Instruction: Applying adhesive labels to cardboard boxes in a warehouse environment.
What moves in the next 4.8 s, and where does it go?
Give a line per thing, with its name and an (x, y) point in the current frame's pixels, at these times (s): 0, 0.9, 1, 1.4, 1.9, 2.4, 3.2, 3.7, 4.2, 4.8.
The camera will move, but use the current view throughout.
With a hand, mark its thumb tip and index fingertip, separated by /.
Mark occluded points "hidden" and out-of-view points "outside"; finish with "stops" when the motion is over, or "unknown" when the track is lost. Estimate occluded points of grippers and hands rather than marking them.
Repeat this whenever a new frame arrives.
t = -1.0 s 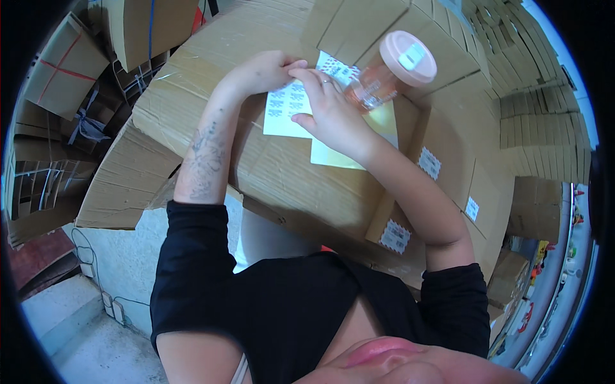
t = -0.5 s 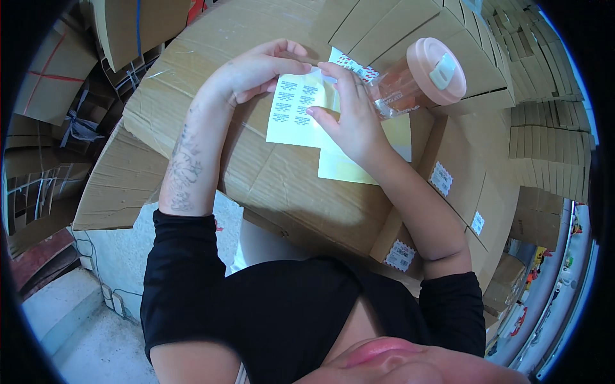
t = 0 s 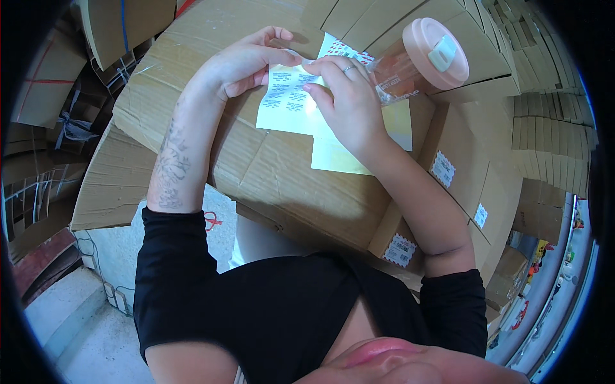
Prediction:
white sheet of printed labels: (289, 101) (287, 96) (288, 96) (288, 97) (287, 98) (288, 96) (285, 89) (284, 87) (283, 90) (287, 101)
small white adhesive label: hidden hidden hidden hidden hidden hidden hidden (281, 57) (286, 52) (294, 38)
left hand: (294, 58)/(293, 41) (293, 55)/(287, 44) (293, 55)/(287, 44) (290, 57)/(289, 43) (293, 58)/(294, 42) (297, 67)/(298, 44) (282, 107)/(292, 96) (288, 110)/(291, 90) (288, 107)/(285, 87) (285, 106)/(285, 86)
right hand: (309, 87)/(311, 68) (309, 89)/(312, 84) (309, 90)/(312, 85) (308, 89)/(310, 64) (305, 94)/(304, 66) (308, 90)/(307, 62) (308, 89)/(303, 64) (314, 93)/(299, 59) (307, 106)/(300, 56) (309, 104)/(301, 47)

